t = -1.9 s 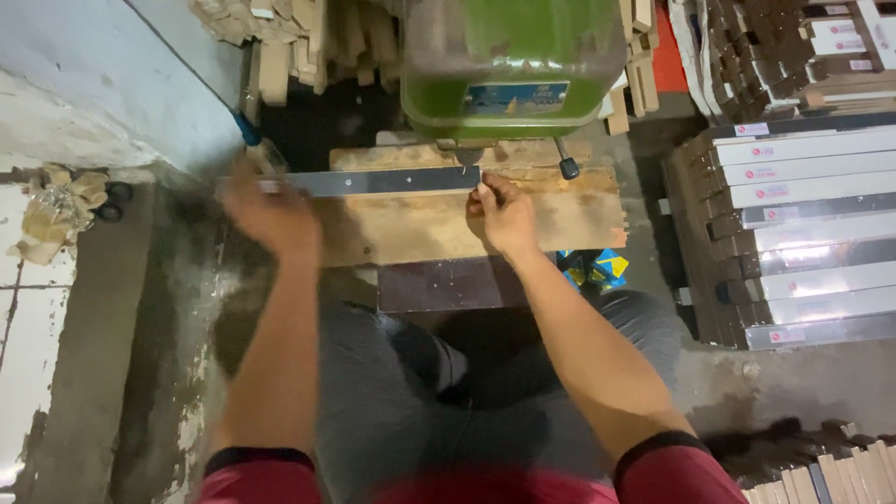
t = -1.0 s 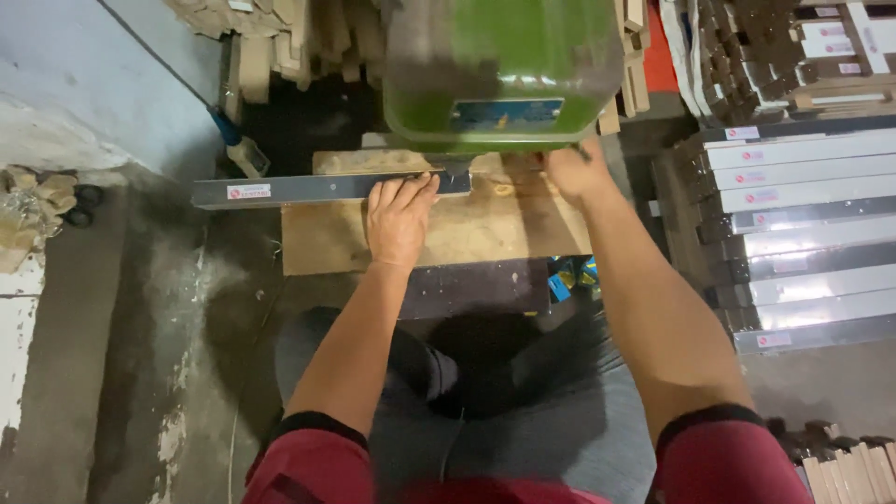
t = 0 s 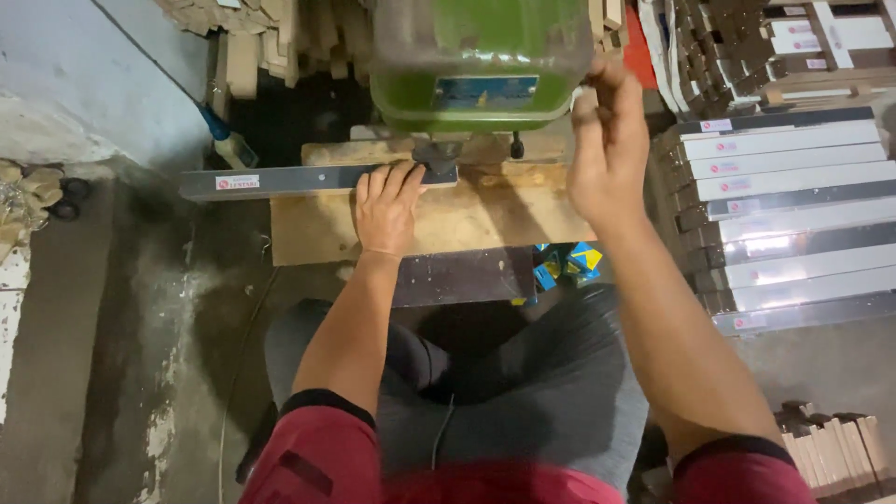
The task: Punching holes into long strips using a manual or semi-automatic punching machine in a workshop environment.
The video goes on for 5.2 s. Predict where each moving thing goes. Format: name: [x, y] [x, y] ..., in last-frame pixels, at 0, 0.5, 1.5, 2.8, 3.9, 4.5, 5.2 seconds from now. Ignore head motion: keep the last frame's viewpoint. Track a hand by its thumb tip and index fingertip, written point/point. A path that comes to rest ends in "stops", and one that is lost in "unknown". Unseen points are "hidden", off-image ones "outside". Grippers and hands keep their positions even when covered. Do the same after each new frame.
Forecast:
dark-faced wooden strip pair: [319, 179] [319, 179] [324, 181] [319, 180] [506, 176] [499, 174] [508, 172]
machine feed lever with black knobs: [582, 92] [562, 132] [595, 53] [541, 160] [541, 160] [541, 160] [563, 148]
left hand: [421, 185]/[421, 169] [426, 184]/[418, 166] [413, 191]/[420, 169] [223, 180]/[167, 179] [418, 193]/[409, 162] stops
right hand: [589, 101]/[584, 62] [573, 156]/[566, 132] [584, 40]/[585, 31] [478, 188]/[474, 187] [634, 171]/[631, 170] [569, 155]/[554, 152] [530, 130]/[532, 132]

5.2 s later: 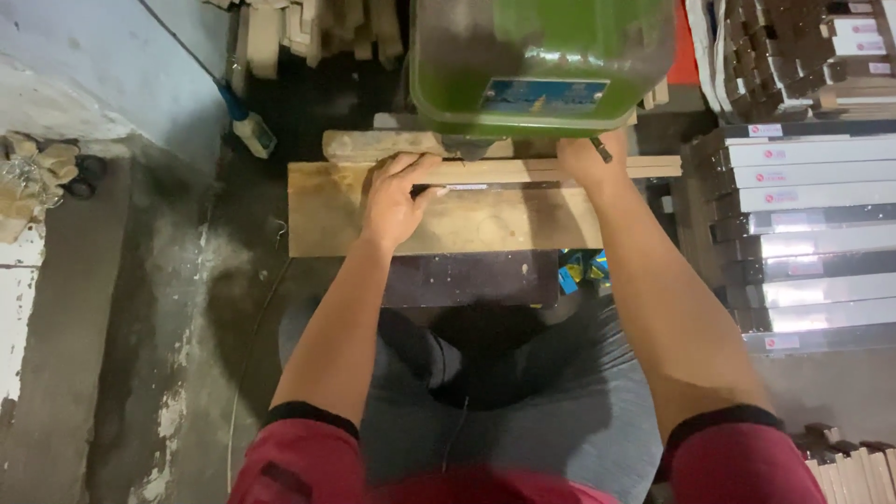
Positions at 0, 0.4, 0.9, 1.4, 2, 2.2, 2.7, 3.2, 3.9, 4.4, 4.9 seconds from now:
dark-faced wooden strip pair: [540, 172] [549, 166] [545, 170] [544, 164] [544, 164] [544, 165] [548, 164] [456, 186] [370, 175] stops
machine feed lever with black knobs: [599, 147] [567, 161] [573, 162] [573, 162] [592, 136] [609, 140] [578, 161] stops
left hand: [438, 187]/[440, 159] [439, 185]/[442, 157] [441, 185]/[438, 156] [443, 176]/[440, 165] [437, 178]/[438, 159] [437, 178]/[438, 162] [441, 179]/[436, 164] [339, 200]/[329, 174] [441, 197]/[438, 157] [458, 186]/[448, 155] [461, 187]/[453, 154]
right hand: [565, 126]/[567, 128] [589, 159]/[571, 175] [560, 188]/[572, 167] [561, 180]/[571, 173] [559, 154]/[568, 160] [576, 158]/[571, 166] [662, 185]/[667, 155] [578, 215]/[578, 183] [497, 188]/[513, 156] [502, 187]/[515, 155] [508, 183]/[517, 152]

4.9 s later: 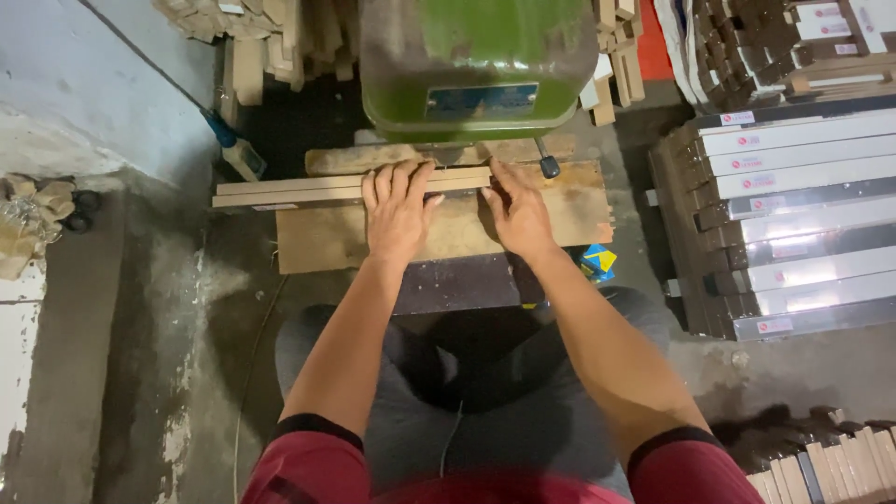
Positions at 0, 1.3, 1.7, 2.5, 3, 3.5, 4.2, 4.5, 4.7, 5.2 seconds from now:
dark-faced wooden strip pair: [353, 188] [353, 188] [351, 183] [351, 181] [350, 182] [346, 196] [465, 268] [837, 315] outside [883, 464]
machine feed lever with black knobs: [547, 162] [552, 143] [543, 162] [560, 152] [548, 164] [544, 157] stops
left hand: [440, 196]/[430, 165] [436, 195]/[431, 168] [438, 188]/[435, 160] [434, 181]/[433, 164] [433, 187]/[434, 159] [352, 194]/[354, 176] [582, 359]/[608, 356] [845, 481]/outside outside/[868, 481] outside/[832, 483]
right hand: [485, 189]/[492, 158] [529, 138]/[539, 164] [551, 155]/[547, 181] [532, 132]/[534, 134] [567, 170]/[544, 177] [500, 237]/[484, 220] [598, 389]/[617, 358] [824, 463]/[870, 458] [893, 436]/outside [876, 459]/outside

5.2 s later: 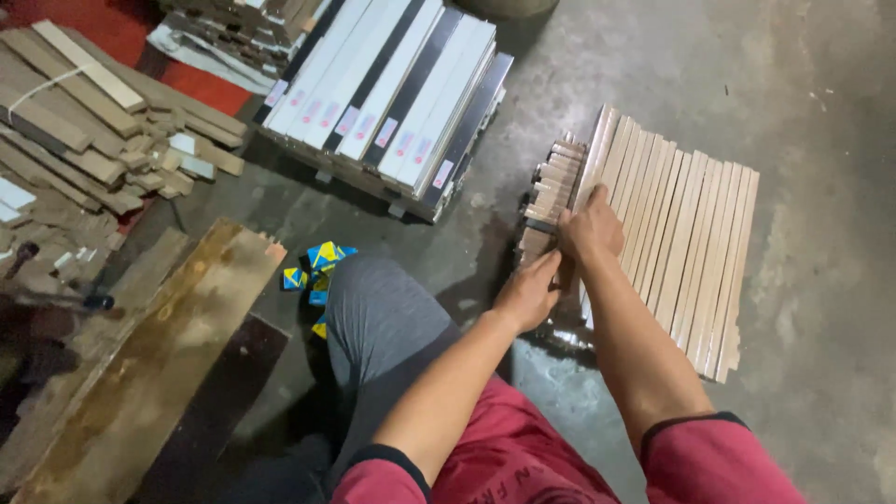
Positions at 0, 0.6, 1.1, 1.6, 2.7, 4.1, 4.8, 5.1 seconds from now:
dark-faced wooden strip pair: [588, 203] [612, 217] [613, 222] [613, 222] [613, 222] hidden hidden hidden
dark-faced wooden strip pair: [469, 129] [469, 129] [469, 129] [482, 123] [453, 154] outside outside outside
left hand: [557, 292]/[560, 251] [559, 315]/[565, 283] [458, 215]/[441, 208] [453, 211]/[440, 209] [423, 212]/[427, 225] outside/[34, 436] outside/[0, 467] outside
right hand: [565, 212]/[592, 199] [574, 228]/[612, 225] [471, 189]/[478, 197] [453, 197]/[458, 209] [470, 185]/[471, 201] [217, 231]/[228, 226] [201, 237]/[208, 237] [199, 239]/[209, 239]

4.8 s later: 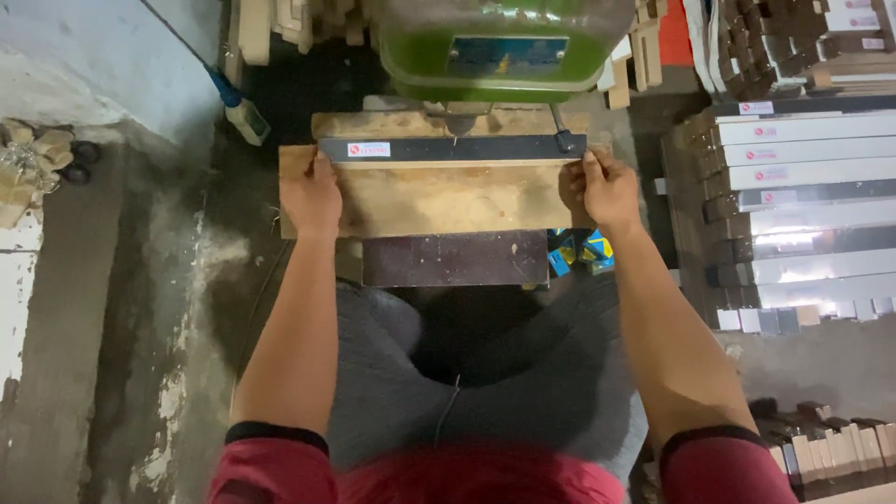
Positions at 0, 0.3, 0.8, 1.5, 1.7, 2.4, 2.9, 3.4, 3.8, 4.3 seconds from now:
machine feed lever with black knobs: [564, 137] [564, 137] [564, 137] [568, 135] [555, 132] [614, 84] [607, 92] [589, 101] [630, 46] outside
left hand: [322, 161]/[324, 161] [324, 160]/[326, 160] [329, 159]/[327, 167] [429, 168]/[423, 144] [435, 162]/[436, 147] [425, 165]/[436, 144] [432, 160]/[434, 145] [432, 162]/[437, 147] [415, 163]/[438, 146] [426, 164]/[439, 146]
right hand: [592, 157]/[584, 157] [591, 158]/[584, 160] [592, 155]/[583, 159] [592, 127]/[576, 150] [565, 136]/[557, 153] outside [615, 117]/[604, 81] [593, 121]/[590, 99] [627, 49]/[631, 24] outside

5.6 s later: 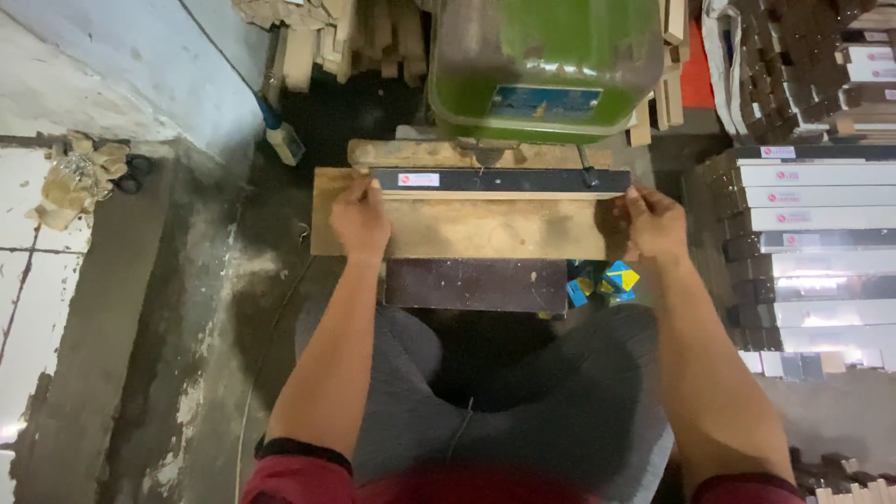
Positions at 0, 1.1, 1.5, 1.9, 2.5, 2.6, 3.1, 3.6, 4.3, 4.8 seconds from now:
dark-faced wooden strip pair: [500, 182] [534, 179] stops
machine feed lever with black knobs: [588, 172] [588, 172] [590, 168] [583, 154] [645, 87] [660, 52] [613, 146] [632, 107] [623, 60] [583, 168]
left hand: [374, 182]/[377, 181] [412, 179]/[410, 176] [461, 191]/[457, 168] [462, 190]/[459, 176] [446, 186]/[461, 173] [446, 187]/[461, 174] [456, 185]/[459, 174] [456, 190]/[463, 179] [449, 193]/[461, 176] [430, 177]/[418, 165]
right hand: [632, 192]/[633, 192] [666, 192]/[664, 192] [610, 172]/[603, 176] [556, 135]/[549, 158] [647, 5]/outside [664, 26]/[642, 3] [619, 179]/[621, 150] [646, 115]/[643, 92] [598, 87]/[590, 85] [674, 184]/[678, 187]

